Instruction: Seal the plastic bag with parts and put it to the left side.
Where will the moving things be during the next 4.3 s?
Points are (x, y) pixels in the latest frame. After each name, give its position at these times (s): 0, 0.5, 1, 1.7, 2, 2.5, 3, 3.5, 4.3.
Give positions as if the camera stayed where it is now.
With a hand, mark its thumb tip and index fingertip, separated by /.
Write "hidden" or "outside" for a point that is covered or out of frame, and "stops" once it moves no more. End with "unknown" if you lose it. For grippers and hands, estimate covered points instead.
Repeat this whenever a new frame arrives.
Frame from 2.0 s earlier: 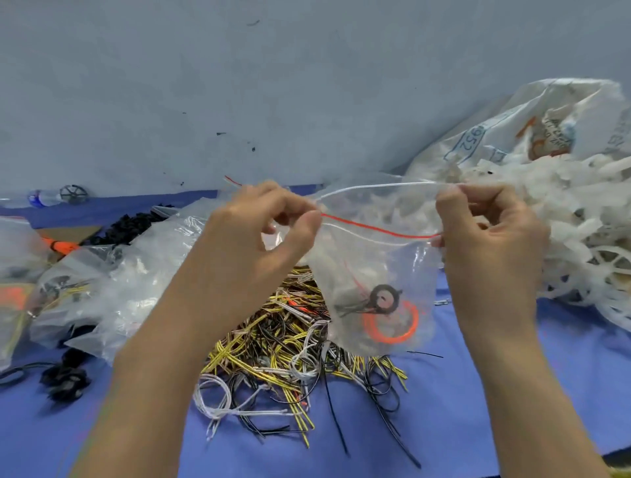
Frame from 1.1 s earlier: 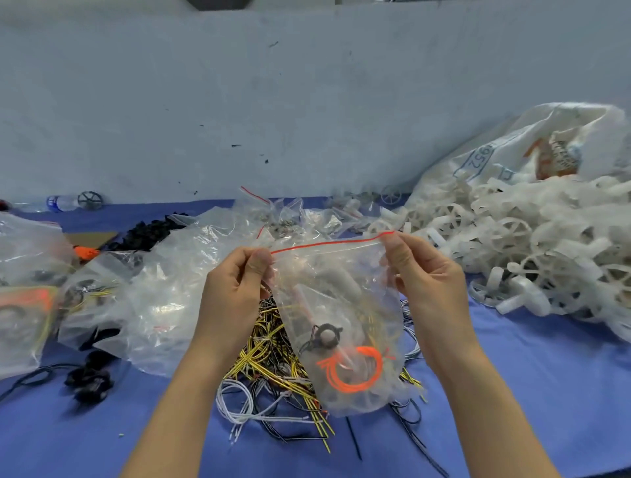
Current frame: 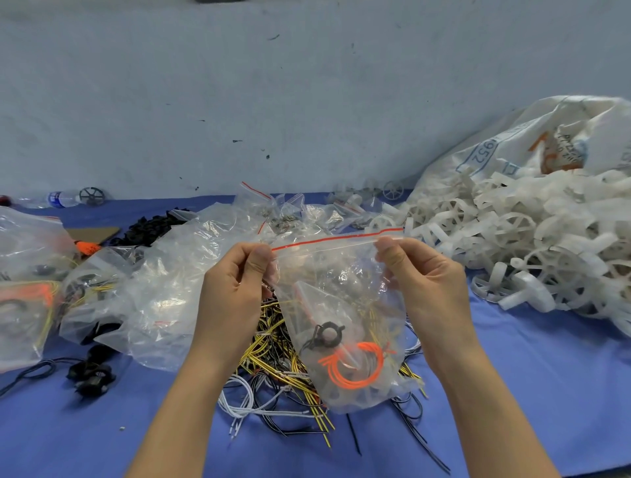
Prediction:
left hand: (265, 245)/(276, 265) (268, 242)/(279, 266) (271, 241)/(284, 264) (302, 229)/(295, 217) (345, 263)/(344, 265) (344, 261)/(349, 259) (340, 262)/(345, 265) (342, 261)/(342, 266) (319, 250)/(316, 249)
right hand: (381, 239)/(375, 253) (373, 241)/(367, 260) (374, 243)/(369, 260) (364, 251)/(358, 261) (361, 257)/(352, 260) (355, 259)/(349, 259) (351, 267)/(347, 260) (351, 264)/(344, 259) (363, 253)/(363, 252)

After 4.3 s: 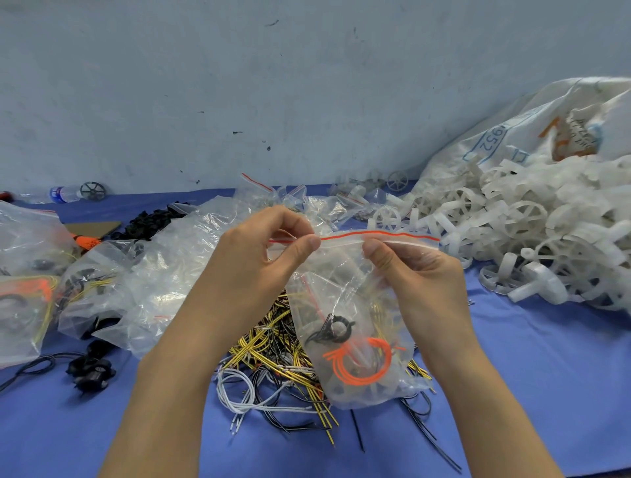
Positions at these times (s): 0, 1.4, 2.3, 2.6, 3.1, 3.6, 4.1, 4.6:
left hand: (320, 240)/(317, 239) (339, 236)/(343, 246) (344, 245)/(346, 249) (341, 247)/(340, 255) (342, 241)/(345, 239) (351, 245)/(350, 245) (322, 248)/(323, 244) (290, 242)/(294, 247)
right hand: (367, 243)/(367, 242) (356, 248)/(354, 246) (360, 247)/(355, 247) (355, 247)/(349, 249) (355, 250)/(353, 249) (358, 249)/(355, 245) (375, 241)/(371, 245) (371, 242)/(369, 243)

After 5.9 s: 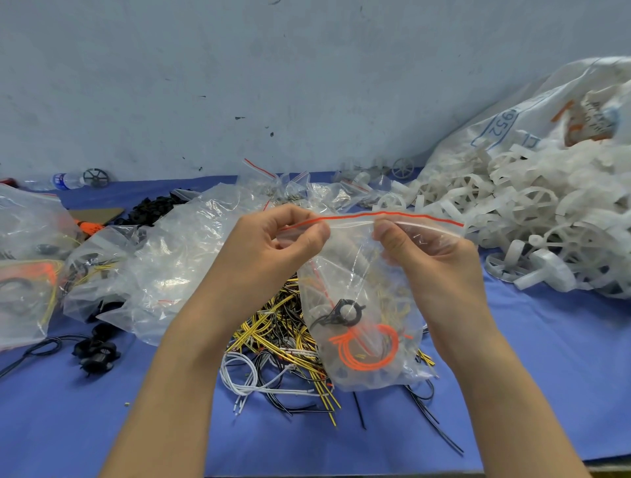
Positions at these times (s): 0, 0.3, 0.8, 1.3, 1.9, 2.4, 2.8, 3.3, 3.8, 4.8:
left hand: (327, 227)/(331, 230) (330, 230)/(331, 234) (340, 231)/(341, 239) (344, 233)/(343, 241) (352, 232)/(351, 236) (360, 227)/(350, 231) (321, 238)/(319, 245) (290, 238)/(288, 244) (339, 246)/(332, 255) (333, 245)/(325, 249)
right hand: (378, 223)/(374, 230) (374, 225)/(370, 230) (367, 228)/(362, 234) (363, 232)/(355, 228) (357, 237)/(351, 234) (364, 226)/(359, 226) (392, 214)/(390, 218) (394, 210)/(389, 221) (392, 212)/(387, 230) (434, 205)/(439, 223)

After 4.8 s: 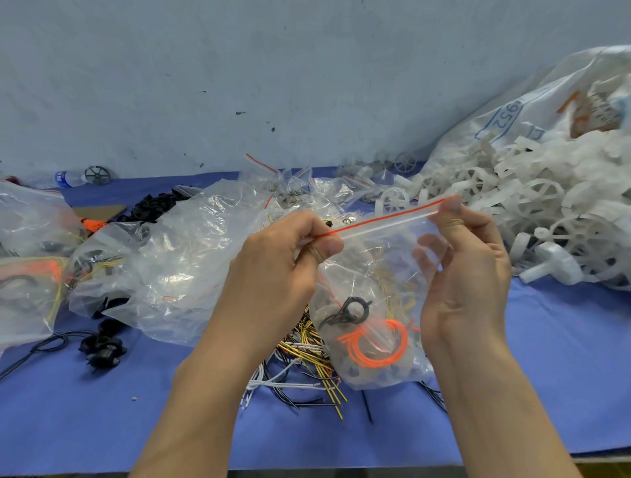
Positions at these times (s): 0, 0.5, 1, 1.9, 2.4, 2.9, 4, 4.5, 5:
clear zip bag with orange cord and parts: (373, 300) (371, 300) (400, 303) (388, 300) (365, 293) (342, 268) (137, 221) outside outside
left hand: (339, 239)/(331, 242) (370, 224)/(366, 228) (416, 222)/(403, 234) (333, 252)/(316, 264) (308, 255)/(314, 258) (319, 256)/(333, 271) (158, 241)/(175, 233) outside (61, 254)/(77, 268)
right hand: (441, 197)/(447, 215) (413, 204)/(404, 220) (433, 199)/(435, 218) (453, 184)/(458, 200) (422, 190)/(420, 203) (403, 218)/(370, 241) (213, 232)/(217, 225) (197, 251)/(207, 234) (214, 253)/(199, 245)

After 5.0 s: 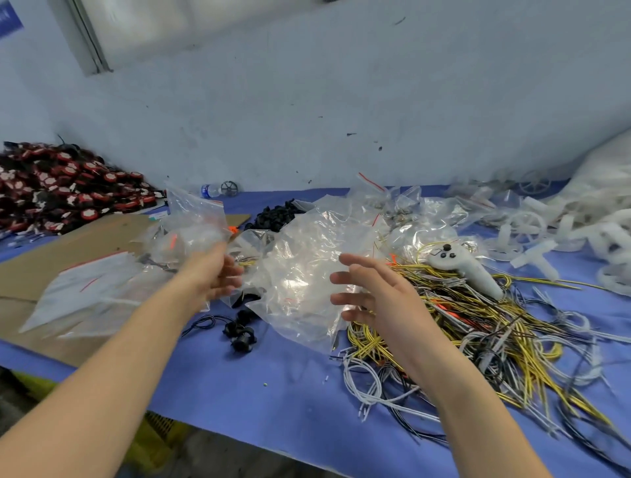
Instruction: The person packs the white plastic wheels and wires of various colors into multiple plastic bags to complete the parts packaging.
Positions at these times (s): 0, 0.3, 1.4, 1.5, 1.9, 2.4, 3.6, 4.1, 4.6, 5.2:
clear zip bag with orange cord and parts: (187, 241) (180, 259) (180, 259) (180, 259) (180, 259) hidden hidden hidden hidden hidden
clear zip bag with red strip: hidden (317, 274) (435, 147) (536, 155) (524, 276) (607, 245) (534, 279) (536, 297) (616, 284) outside
left hand: (224, 253)/(233, 266) (271, 275)/(270, 281) (401, 156)/(427, 163) (466, 177)/(504, 183) (454, 282)/(477, 280) (436, 248)/(441, 239) (478, 275)/(487, 290) (554, 310)/(531, 325) (544, 305)/(549, 313) (487, 281)/(491, 284)
right hand: (351, 268)/(339, 259) (394, 280)/(378, 267) (502, 251)/(480, 242) (547, 246)/(504, 242) outside/(547, 261) (614, 274)/(600, 267) (624, 307)/(605, 315) (539, 286)/(532, 299) (629, 255)/(627, 233) (576, 343)/(561, 283)

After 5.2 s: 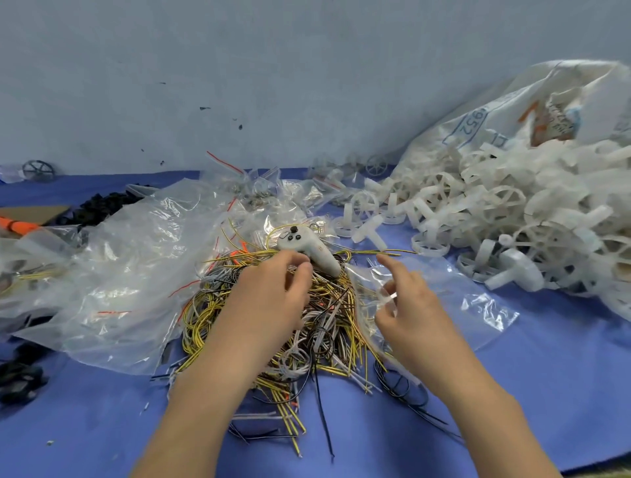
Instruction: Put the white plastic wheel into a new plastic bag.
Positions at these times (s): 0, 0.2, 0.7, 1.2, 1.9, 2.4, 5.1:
white plastic wheel: (369, 232) (369, 232) (369, 232) (371, 226) (359, 242) (375, 277) hidden
left hand: (308, 262)/(315, 263) (303, 258)/(315, 260) (381, 237)/(386, 250) (389, 244)/(379, 245) (342, 239)/(363, 235) (351, 279)/(362, 273) (495, 287)/(489, 275)
right hand: (384, 306)/(373, 254) (380, 289)/(369, 266) (396, 284)/(395, 298) (401, 295)/(406, 315) (382, 296)/(381, 294) (399, 276)/(395, 280) unknown

